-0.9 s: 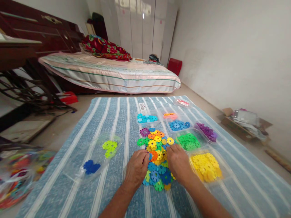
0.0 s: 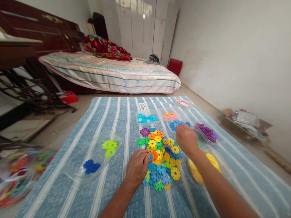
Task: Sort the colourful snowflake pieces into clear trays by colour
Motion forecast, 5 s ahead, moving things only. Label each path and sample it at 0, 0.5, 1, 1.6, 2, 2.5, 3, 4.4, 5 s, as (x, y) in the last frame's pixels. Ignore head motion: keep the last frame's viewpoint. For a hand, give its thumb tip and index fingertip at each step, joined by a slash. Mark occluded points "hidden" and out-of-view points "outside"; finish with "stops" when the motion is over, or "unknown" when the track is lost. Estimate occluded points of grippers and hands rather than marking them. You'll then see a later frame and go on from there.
right hand: (177, 131)/(177, 133) (166, 141)/(164, 140) (166, 141)/(163, 139) (166, 143)/(164, 143) (172, 125)/(171, 125) (149, 134)/(151, 130) (165, 125)/(165, 125) (171, 162)/(167, 160) (204, 162)/(198, 158)

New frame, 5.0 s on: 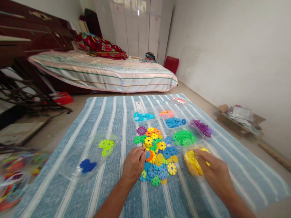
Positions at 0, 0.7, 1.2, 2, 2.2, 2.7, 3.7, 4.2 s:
right hand: (198, 156)/(192, 153) (168, 158)/(165, 158) (174, 124)/(173, 125) (171, 154)/(169, 153) (171, 152)/(169, 153) (173, 145)/(170, 149) (165, 144)/(163, 141) (167, 139)/(163, 137)

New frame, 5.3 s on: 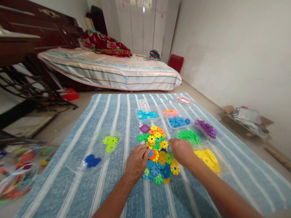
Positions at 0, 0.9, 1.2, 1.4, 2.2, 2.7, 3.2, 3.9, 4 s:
light blue snowflake piece: (151, 153) (151, 154) (150, 153) (151, 153) (150, 152) (151, 153) (149, 151) (147, 115) hidden
left hand: (148, 151)/(149, 153) (147, 151)/(150, 151) (148, 151)/(149, 151) (148, 151)/(149, 152) (148, 151)/(150, 153) (148, 151)/(149, 153) (147, 149)/(148, 153) (147, 111)/(146, 112) (147, 118)/(147, 120)
right hand: (175, 141)/(172, 141) (165, 168)/(162, 164) (166, 165)/(162, 166) (169, 164)/(163, 165) (175, 170)/(171, 173) (172, 169)/(170, 160) (169, 165)/(167, 161) stops

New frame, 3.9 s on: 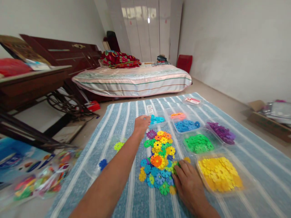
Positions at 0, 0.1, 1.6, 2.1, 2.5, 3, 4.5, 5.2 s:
purple square piece: (151, 134) (151, 134) (151, 134) (151, 134) (151, 134) (151, 134) (151, 133) (181, 148)
light blue snowflake piece: (144, 163) (144, 163) (144, 165) (148, 119) hidden hidden hidden hidden
left hand: (152, 117)/(151, 117) (152, 123)/(152, 125) (146, 169)/(141, 169) (147, 122)/(144, 121) (144, 159)/(143, 159) (145, 165)/(141, 164) (150, 135)/(147, 136) (169, 147)/(167, 148)
right hand: (176, 174)/(174, 168) (176, 174)/(174, 169) (177, 174)/(174, 169) (177, 174)/(174, 170) (177, 174)/(174, 170) (176, 174)/(174, 169) (184, 162)/(181, 163) (189, 143)/(192, 153)

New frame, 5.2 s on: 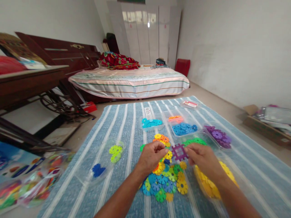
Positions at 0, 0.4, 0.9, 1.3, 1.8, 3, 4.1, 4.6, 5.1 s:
purple square piece: (179, 153) (221, 136) hidden hidden hidden hidden hidden hidden hidden
orange snowflake piece: hidden hidden hidden (162, 137) (162, 137) (167, 139) (172, 126) hidden hidden
yellow snowflake piece: (182, 187) (182, 187) (176, 176) (172, 170) hidden hidden hidden hidden hidden
left hand: (167, 151)/(165, 153) (154, 150)/(156, 147) (159, 157)/(161, 145) (150, 160)/(152, 151) (152, 160)/(154, 155) (167, 142)/(168, 142) (171, 124)/(170, 125) (167, 134)/(165, 131) (163, 136)/(161, 133)
right hand: (187, 147)/(189, 157) (225, 128)/(226, 133) (168, 183)/(169, 191) (173, 174)/(170, 170) (176, 173)/(171, 169) (174, 171)/(170, 173) stops

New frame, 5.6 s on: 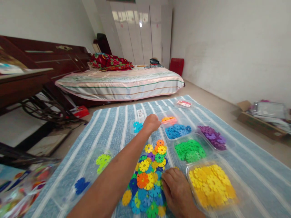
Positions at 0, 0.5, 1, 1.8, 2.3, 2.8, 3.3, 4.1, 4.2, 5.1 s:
orange snowflake piece: (160, 144) (161, 145) (161, 146) (163, 117) hidden hidden hidden hidden hidden hidden
orange snowflake piece: (157, 149) (157, 149) (157, 149) (157, 149) (159, 151) (158, 142) hidden hidden hidden hidden

